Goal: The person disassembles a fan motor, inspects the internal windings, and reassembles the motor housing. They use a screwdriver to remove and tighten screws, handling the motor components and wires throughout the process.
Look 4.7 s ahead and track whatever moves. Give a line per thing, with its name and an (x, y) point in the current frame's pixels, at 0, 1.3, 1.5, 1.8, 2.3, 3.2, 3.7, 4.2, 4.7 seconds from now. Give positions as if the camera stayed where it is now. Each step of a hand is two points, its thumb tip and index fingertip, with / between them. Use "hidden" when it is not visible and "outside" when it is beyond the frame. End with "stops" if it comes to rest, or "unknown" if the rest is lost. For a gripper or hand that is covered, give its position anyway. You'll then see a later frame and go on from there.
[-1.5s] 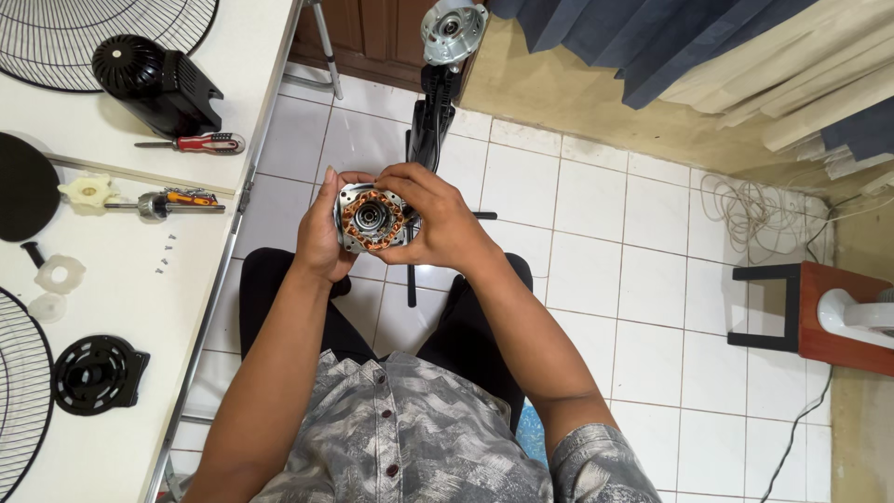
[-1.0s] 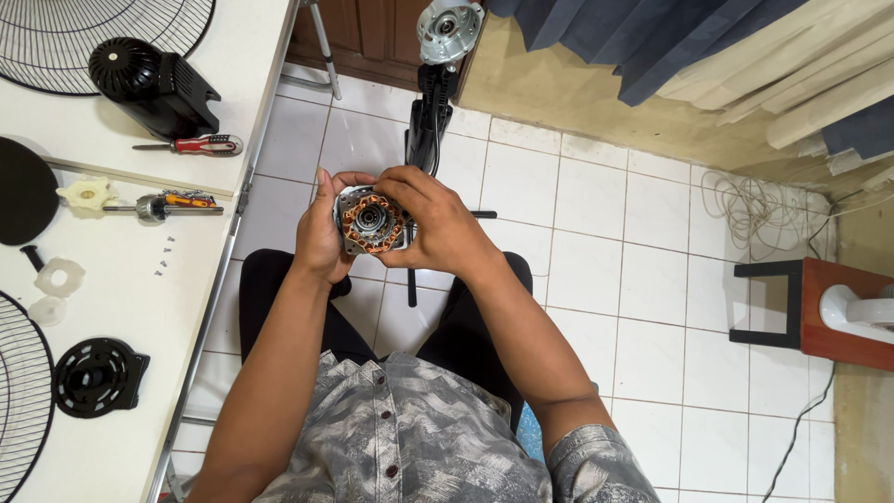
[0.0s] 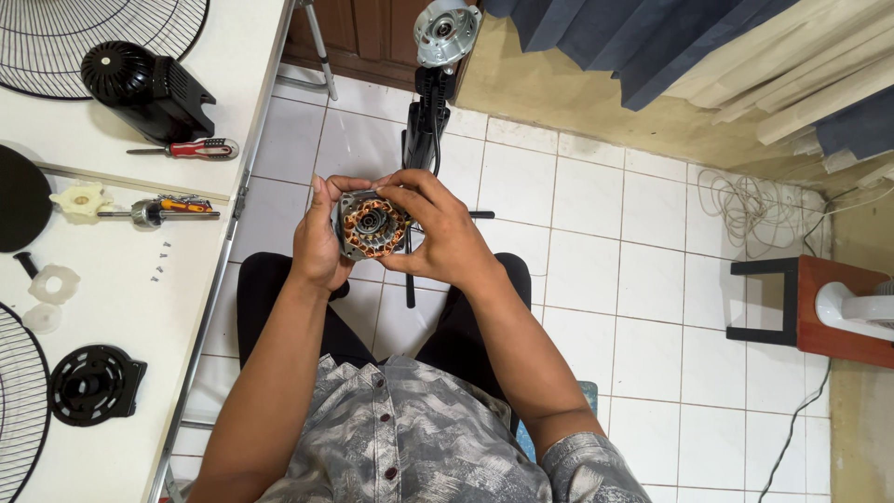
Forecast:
fan motor stator with copper windings and wires: (372, 224) (371, 223) (368, 221) (369, 224) (354, 218) (347, 219) (347, 222) stops
left hand: (311, 179)/(365, 187) (320, 177)/(366, 181) (316, 174)/(366, 182) (313, 172)/(367, 180) (348, 198)/(357, 179) (331, 197)/(351, 182) (336, 198)/(355, 183) (336, 200)/(360, 190) (320, 198)/(350, 192)
right hand: (378, 251)/(377, 191) (379, 256)/(377, 188) (374, 265)/(370, 188) (372, 260)/(369, 191) (402, 237)/(414, 191) (386, 221)/(393, 212) (397, 226)/(395, 208) (417, 198)/(411, 192) (411, 185)/(418, 159)

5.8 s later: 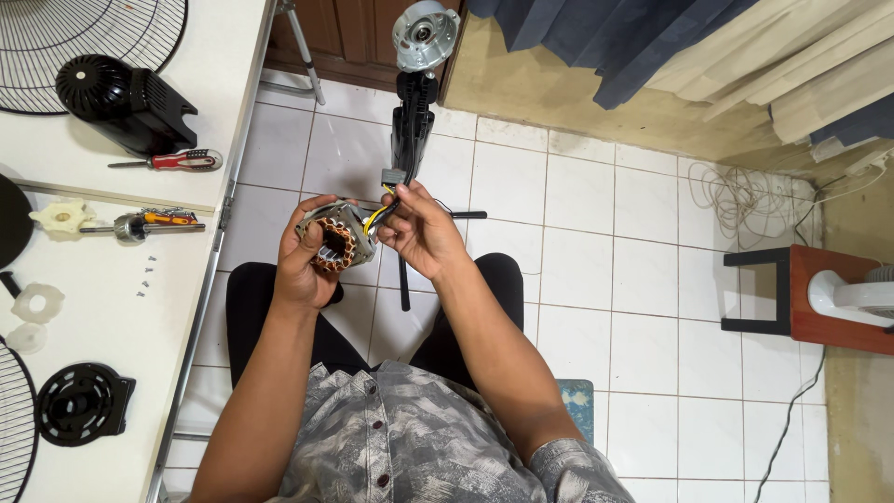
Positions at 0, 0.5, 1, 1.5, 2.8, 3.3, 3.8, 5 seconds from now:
left hand: (312, 223)/(333, 199) (314, 223)/(326, 197) (306, 216)/(322, 199) (308, 212)/(329, 199) (312, 198)/(334, 196) (299, 189)/(344, 193) (316, 192)/(345, 196) (349, 219)/(344, 197)
right hand: (402, 188)/(402, 186) (408, 202)/(447, 171) (371, 219)/(374, 211) (380, 220)/(382, 224) (362, 263)/(350, 195) (366, 270)/(360, 194) (364, 269)/(361, 195) (366, 269)/(385, 205)

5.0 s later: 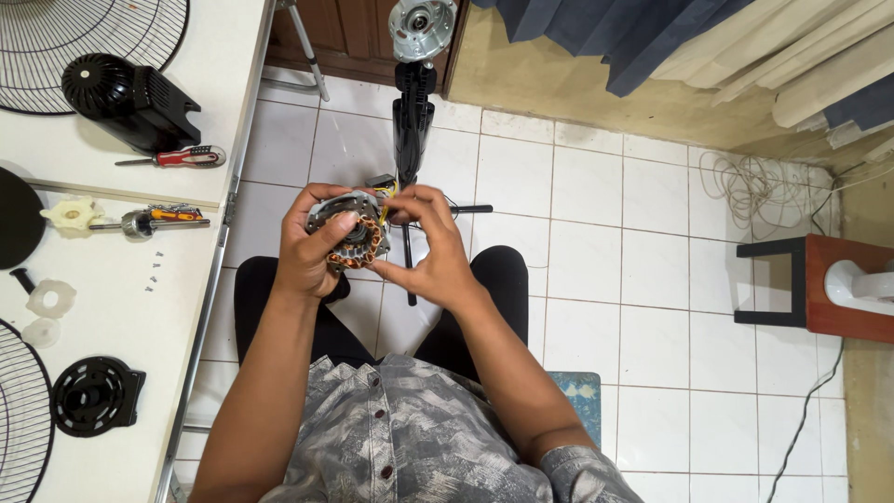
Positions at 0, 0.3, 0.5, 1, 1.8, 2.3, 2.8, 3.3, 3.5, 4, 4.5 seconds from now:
fan motor stator with copper windings and wires: (349, 232) (359, 237) (365, 240) (382, 246) (383, 240) (375, 238) (369, 248) (371, 251) (369, 250) (371, 246) (362, 238)
left hand: (350, 215)/(346, 193) (358, 223)/(351, 200) (358, 228)/(354, 208) (354, 251)/(361, 205) (350, 247)/(361, 207) (359, 243)/(360, 203) (347, 247)/(355, 213) (360, 243)/(357, 218) (355, 244)/(352, 218) (331, 246)/(349, 214) (320, 232)/(343, 207)
right hand: (368, 265)/(385, 200) (382, 273)/(420, 201) (385, 263)/(396, 220) (405, 246)/(406, 217) (403, 256)/(414, 220) (392, 258)/(412, 218) (397, 259)/(402, 234) (406, 249)/(400, 233) (413, 243)/(404, 222) (405, 239)/(399, 224) (398, 235)/(400, 208)

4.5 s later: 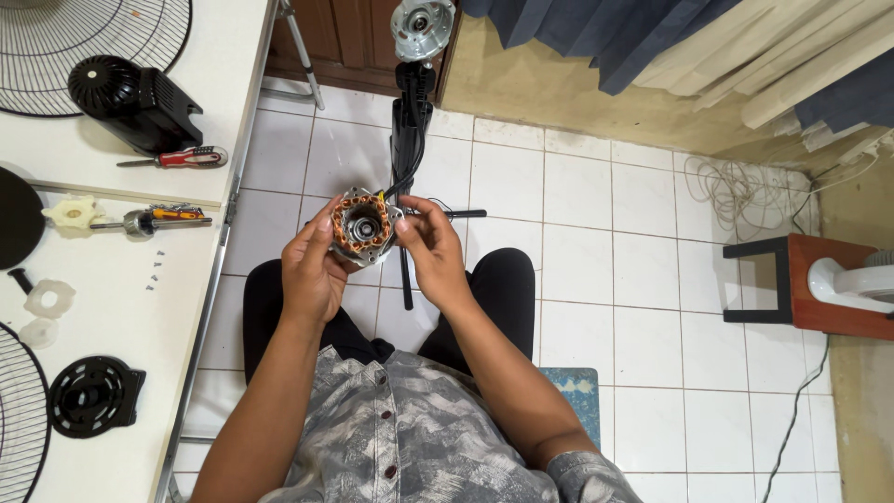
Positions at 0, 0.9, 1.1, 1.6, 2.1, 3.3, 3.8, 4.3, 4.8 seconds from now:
fan motor stator with copper windings and wires: (363, 226) (359, 212) (363, 210) (366, 212) (350, 215) (372, 233) (389, 236) stops
left hand: (322, 220)/(343, 197) (312, 196)/(350, 192) (313, 193)/(354, 192) (358, 237)/(345, 174) (330, 234)/(344, 187) (343, 236)/(351, 200) (351, 248)/(357, 215) (358, 257)/(355, 218) (350, 241)/(355, 218)
right hand: (398, 223)/(399, 198) (362, 250)/(395, 189) (363, 246)/(397, 189) (366, 247)/(406, 202) (361, 247)/(380, 198) (408, 226)/(392, 212) (429, 219)/(401, 229) (429, 218)/(403, 227) (427, 225)/(407, 210)

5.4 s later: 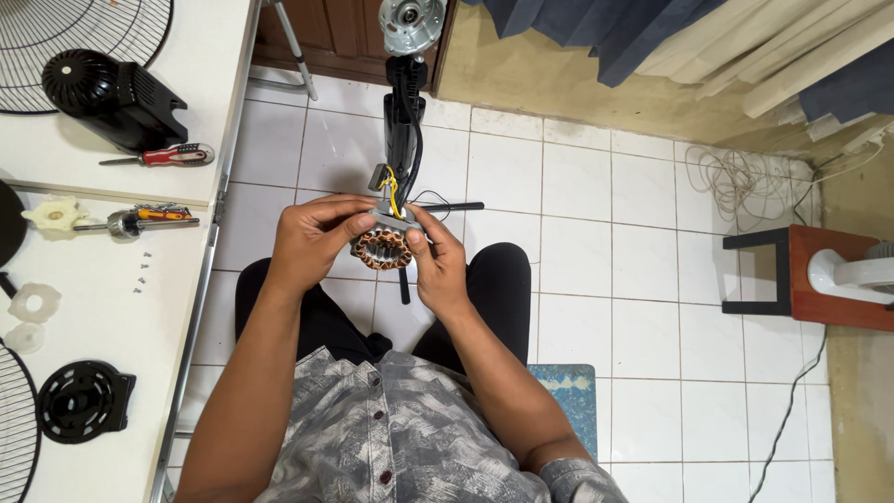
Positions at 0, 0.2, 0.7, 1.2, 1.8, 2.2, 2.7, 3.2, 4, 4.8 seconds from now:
left hand: (369, 219)/(372, 204) (365, 214)/(369, 204) (349, 232)/(360, 217) (355, 249)/(354, 241) (355, 253)/(360, 247) (353, 240)/(362, 238) (353, 236)/(358, 229) (347, 236)/(354, 238) (335, 241)/(331, 244) (338, 223)/(358, 205)
right hand: (409, 231)/(406, 207) (407, 231)/(406, 205) (426, 224)/(421, 228) (426, 232)/(421, 231) (439, 223)/(427, 227) (443, 230)/(432, 230) (435, 232)/(430, 229) (427, 233)/(421, 232) (408, 246)/(405, 226) (391, 266)/(401, 213)

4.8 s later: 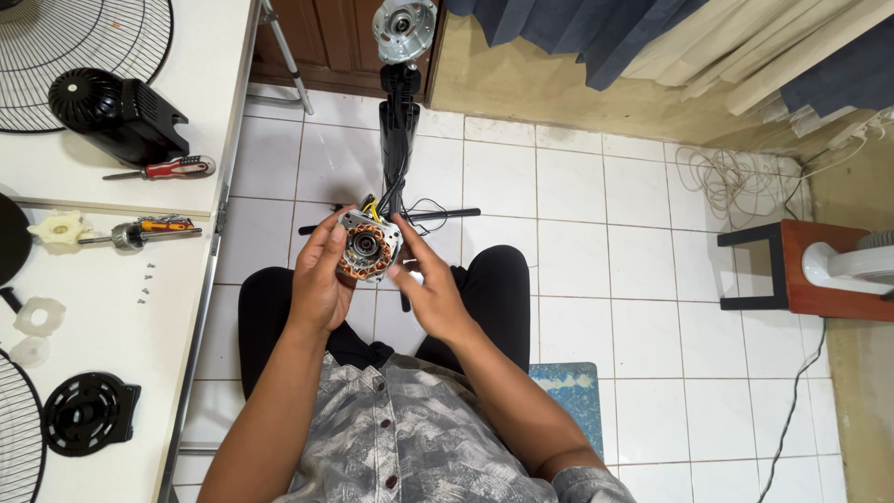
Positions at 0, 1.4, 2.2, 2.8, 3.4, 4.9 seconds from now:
fan motor stator with copper windings and wires: (367, 246) (366, 246) (364, 254) (338, 237) (325, 238) (334, 236)
left hand: (337, 227)/(356, 210) (339, 231)/(353, 212) (340, 233)/(356, 217) (306, 239)/(328, 217) (289, 238)/(310, 212) (293, 239)/(310, 217)
right hand: (389, 268)/(398, 217) (372, 279)/(391, 220) (360, 285)/(368, 223) (324, 267)/(346, 206) (326, 284)/(332, 204) (327, 275)/(337, 203)

